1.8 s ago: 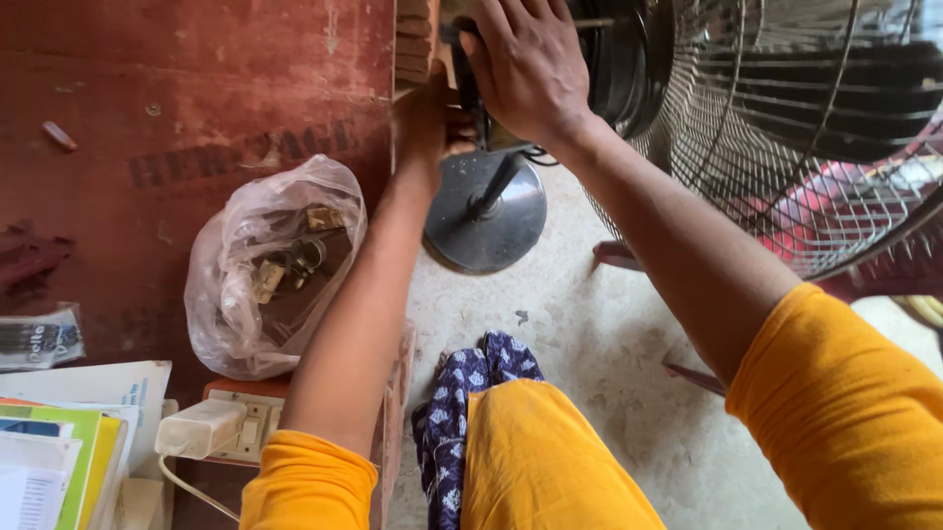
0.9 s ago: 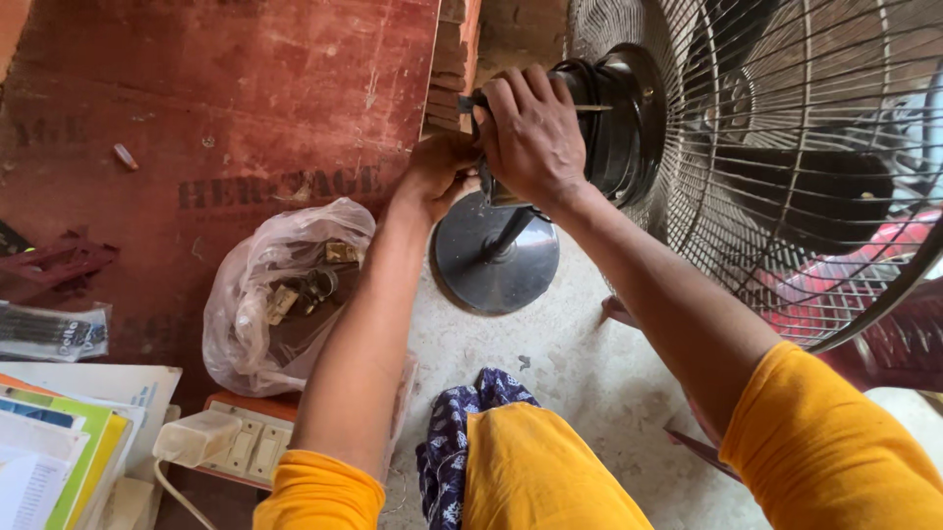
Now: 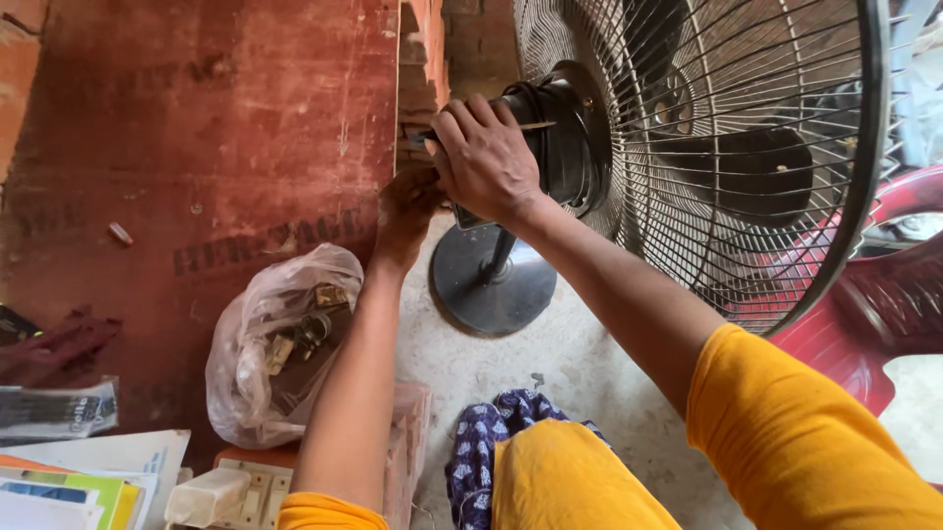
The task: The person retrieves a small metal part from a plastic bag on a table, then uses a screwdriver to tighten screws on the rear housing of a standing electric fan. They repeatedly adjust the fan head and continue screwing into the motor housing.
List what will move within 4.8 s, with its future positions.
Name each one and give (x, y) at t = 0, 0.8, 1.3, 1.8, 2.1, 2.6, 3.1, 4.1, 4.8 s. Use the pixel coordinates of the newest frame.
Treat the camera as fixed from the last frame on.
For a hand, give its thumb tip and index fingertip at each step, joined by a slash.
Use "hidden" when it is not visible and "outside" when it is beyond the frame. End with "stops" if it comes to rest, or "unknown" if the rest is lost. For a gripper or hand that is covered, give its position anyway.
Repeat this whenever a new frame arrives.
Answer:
black-handled screwdriver: (508, 130) (515, 135) (508, 184) (459, 220) (497, 254) (568, 227) (583, 190) (533, 150) (532, 145)
black pedestal fan: (597, 140) (606, 151) (629, 173) (654, 192) (670, 205) (717, 241) (704, 228) (662, 202) (672, 197)
left hand: (446, 186)/(446, 174) (437, 176)/(435, 169) (438, 195)/(435, 151) (451, 227)/(450, 212) (512, 268)/(503, 245) (577, 247)/(557, 236) (578, 214)/(576, 203) (511, 141)/(521, 131) (511, 136)/(520, 134)
right hand: (433, 144)/(443, 127) (431, 152)/(444, 137) (455, 190)/(445, 160) (500, 217)/(492, 178) (523, 232)/(510, 185) (669, 162)/(660, 110) (732, 179)/(780, 80) (724, 163)/(754, 76) (717, 154)/(746, 78)

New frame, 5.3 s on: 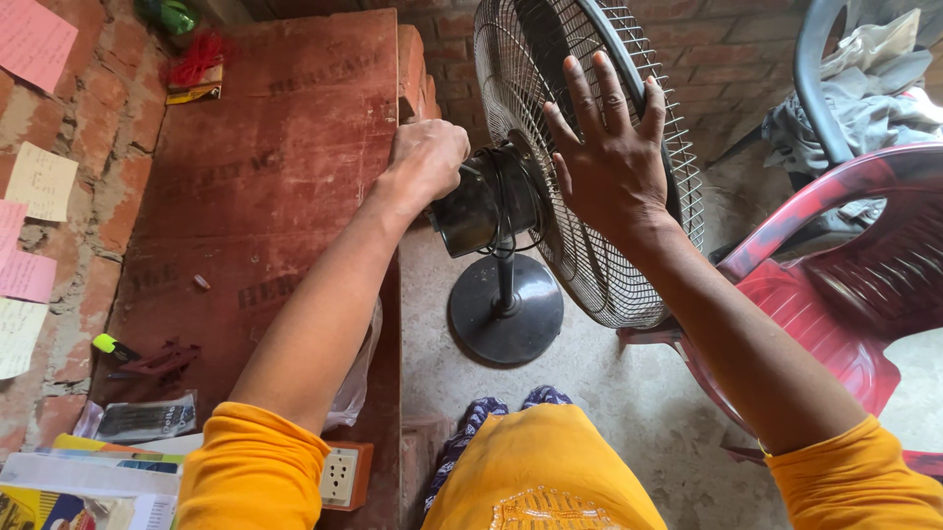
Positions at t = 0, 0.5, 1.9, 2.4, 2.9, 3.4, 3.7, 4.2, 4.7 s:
left hand: (440, 166)/(450, 169) (452, 151)/(459, 158) (445, 154)/(448, 144) (452, 156)/(458, 161) (451, 164)/(454, 161) (452, 164)/(455, 159) (451, 162)/(454, 158) (462, 155)/(469, 151) (456, 153)/(457, 150)

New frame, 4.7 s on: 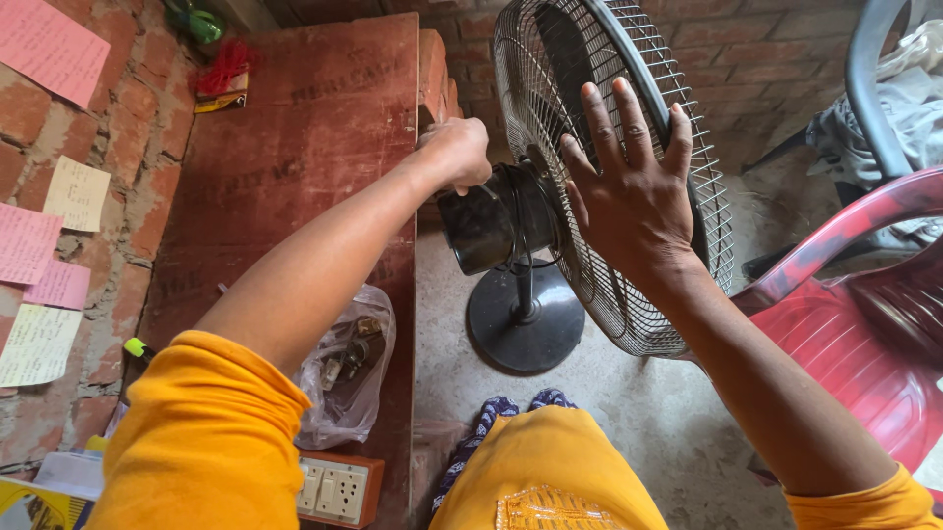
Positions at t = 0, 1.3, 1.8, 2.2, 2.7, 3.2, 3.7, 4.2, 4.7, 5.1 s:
left hand: (466, 171)/(467, 167) (474, 170)/(476, 153) (473, 156)/(494, 154) (488, 152)/(496, 146) (490, 151)/(483, 140) (454, 170)/(488, 163) (461, 171)/(488, 165) (457, 169)/(480, 165) (471, 171)/(480, 167) (474, 165)/(479, 167)
right hand: (569, 184)/(567, 140) (474, 177)/(483, 152) (491, 171)/(499, 131) (486, 168)/(494, 144) (490, 166)/(494, 127) (481, 174)/(485, 147) (480, 177)/(485, 157) stops

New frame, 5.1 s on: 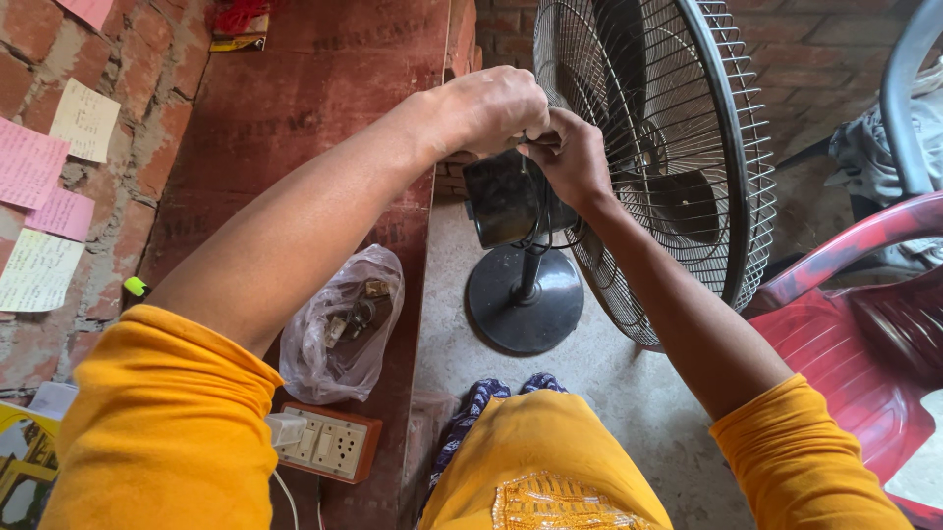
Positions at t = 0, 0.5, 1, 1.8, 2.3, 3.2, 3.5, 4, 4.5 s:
left hand: (514, 135)/(519, 137) (508, 137)/(515, 137) (503, 126)/(510, 134) (528, 122)/(533, 116) (541, 122)/(535, 99) (523, 129)/(515, 125) (518, 130)/(524, 133) (535, 125)/(539, 116) (513, 148)/(510, 145)
right hand: (521, 150)/(527, 130) (521, 149)/(527, 131) (522, 145)/(527, 119) (526, 142)/(536, 121) (524, 138)/(529, 106) (523, 142)/(546, 110) (530, 143)/(548, 96) stops

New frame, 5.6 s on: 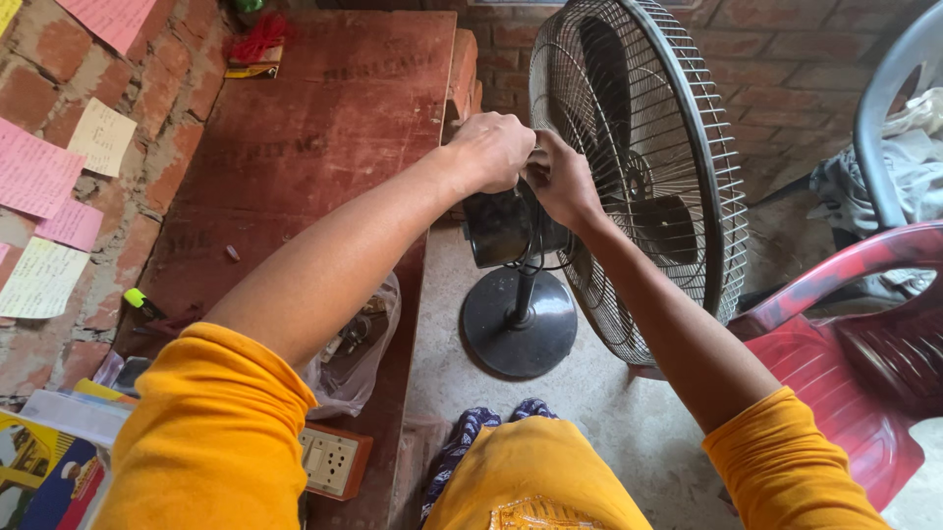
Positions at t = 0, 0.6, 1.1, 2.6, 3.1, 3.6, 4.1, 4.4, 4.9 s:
left hand: (507, 170)/(510, 162) (502, 173)/(496, 175) (501, 171)/(488, 175) (524, 175)/(522, 165) (496, 183)/(487, 187) (487, 173)/(481, 165) (497, 178)/(489, 182) (488, 179)/(477, 172) (496, 176)/(493, 176)
right hand: (525, 171)/(528, 138) (534, 185)/(531, 149) (529, 256)/(538, 196) (536, 257)/(548, 198) (536, 255)/(549, 198) (536, 257)/(550, 196) (540, 253)/(549, 196) stops

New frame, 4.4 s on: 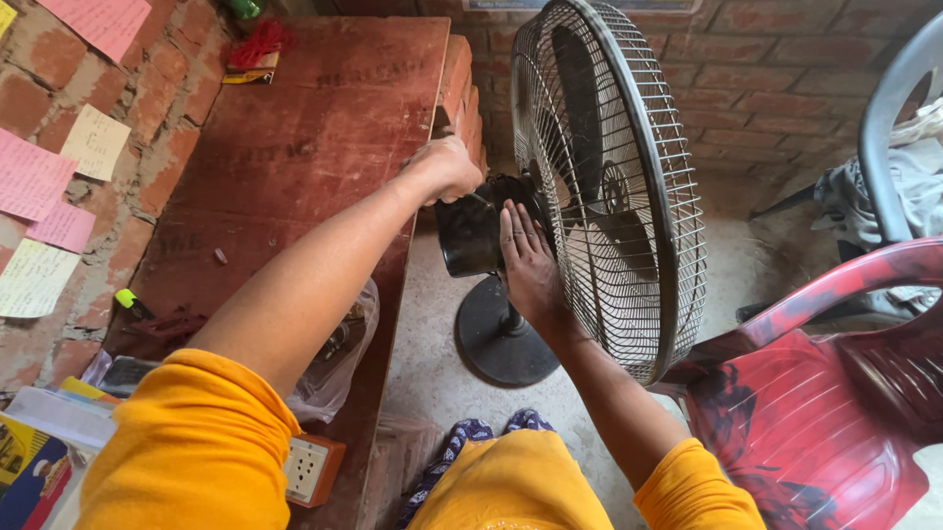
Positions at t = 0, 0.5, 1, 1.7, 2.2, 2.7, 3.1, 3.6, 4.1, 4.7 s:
left hand: (450, 190)/(442, 183) (456, 188)/(453, 188) (466, 181)/(456, 186) (473, 183)/(475, 182) (485, 199)/(473, 196) (471, 180)/(464, 186) (471, 182)/(473, 179) (476, 200)/(467, 197) (473, 193)/(473, 203) (467, 191)/(472, 193)

